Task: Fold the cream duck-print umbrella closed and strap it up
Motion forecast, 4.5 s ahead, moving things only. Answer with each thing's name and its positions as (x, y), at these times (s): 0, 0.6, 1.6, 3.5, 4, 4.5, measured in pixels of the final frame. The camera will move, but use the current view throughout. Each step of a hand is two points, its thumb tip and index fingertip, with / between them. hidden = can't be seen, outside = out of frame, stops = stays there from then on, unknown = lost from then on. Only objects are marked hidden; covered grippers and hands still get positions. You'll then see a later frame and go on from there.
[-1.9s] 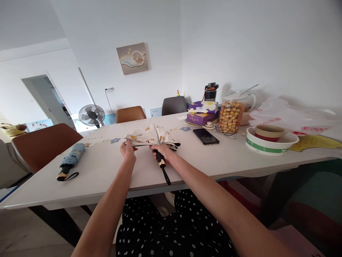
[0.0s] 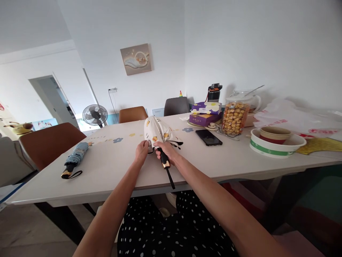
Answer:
cream duck-print umbrella: (159, 137) (152, 141) (151, 141) (162, 140) (164, 139) (159, 140)
left hand: (148, 143)/(148, 141) (148, 134)/(151, 136) (145, 136)/(150, 136) (170, 138)/(173, 135) (156, 127)/(156, 121) (137, 145)/(135, 133)
right hand: (152, 144)/(155, 146) (147, 154)/(152, 155) (146, 155)/(147, 153) unknown

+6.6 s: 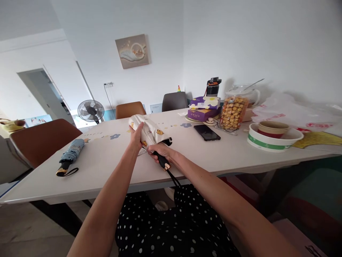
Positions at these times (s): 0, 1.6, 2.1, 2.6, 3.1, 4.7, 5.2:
cream duck-print umbrella: (150, 136) (158, 135) (158, 135) (156, 133) (156, 134) (145, 143) (144, 146)
left hand: (143, 122)/(134, 122) (169, 136)/(173, 129) (166, 134)/(168, 127) (141, 133)/(146, 133) (135, 134)/(135, 133) (122, 128)/(133, 127) (116, 132)/(119, 135)

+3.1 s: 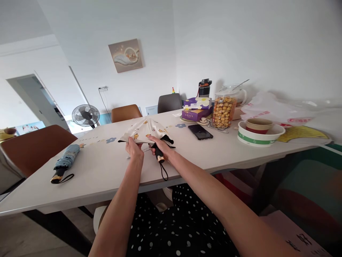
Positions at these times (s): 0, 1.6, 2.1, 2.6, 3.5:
cream duck-print umbrella: (151, 136) (141, 145) (140, 147) (141, 145) (140, 141)
left hand: (130, 136)/(131, 135) (117, 132)/(129, 130) (111, 135)/(115, 139) unknown
right hand: (148, 135)/(149, 141) (143, 154)/(144, 154) (143, 157)/(144, 158) (143, 152)/(145, 153) (140, 151)/(143, 153)

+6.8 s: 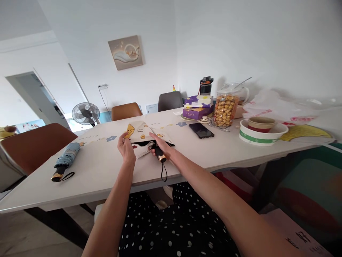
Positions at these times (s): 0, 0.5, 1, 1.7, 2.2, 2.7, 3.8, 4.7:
left hand: (129, 139)/(128, 133) (123, 142)/(123, 137) (133, 134)/(134, 137) (130, 137)/(128, 139) (120, 136)/(117, 138) unknown
right hand: (148, 134)/(149, 142) (149, 134)/(151, 141) (145, 138)/(150, 145) (146, 141)/(147, 142) (145, 146)/(147, 146) (146, 147)/(149, 147) (145, 140)/(148, 142) (149, 137)/(149, 141)

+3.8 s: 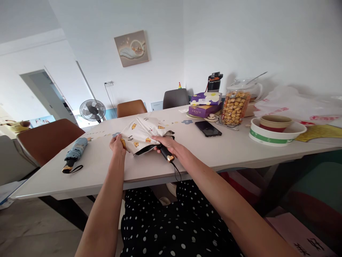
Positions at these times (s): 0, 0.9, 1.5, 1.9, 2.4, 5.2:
left hand: (120, 134)/(119, 137) (152, 144)/(152, 142) (147, 142)/(149, 143) (145, 144)/(148, 143) (153, 123)/(151, 123) (130, 132)/(129, 130)

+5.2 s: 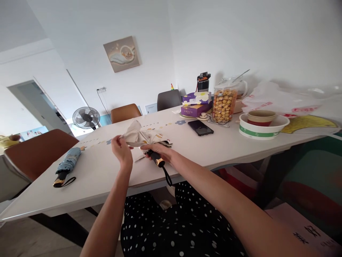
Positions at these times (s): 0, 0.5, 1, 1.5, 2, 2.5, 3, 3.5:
left hand: (122, 138)/(121, 136) (120, 154)/(119, 146) (127, 148)/(121, 145) (118, 141)/(129, 142) (116, 146)/(116, 147) (137, 137)/(137, 135) (137, 134)/(139, 132) (132, 135)/(136, 134)

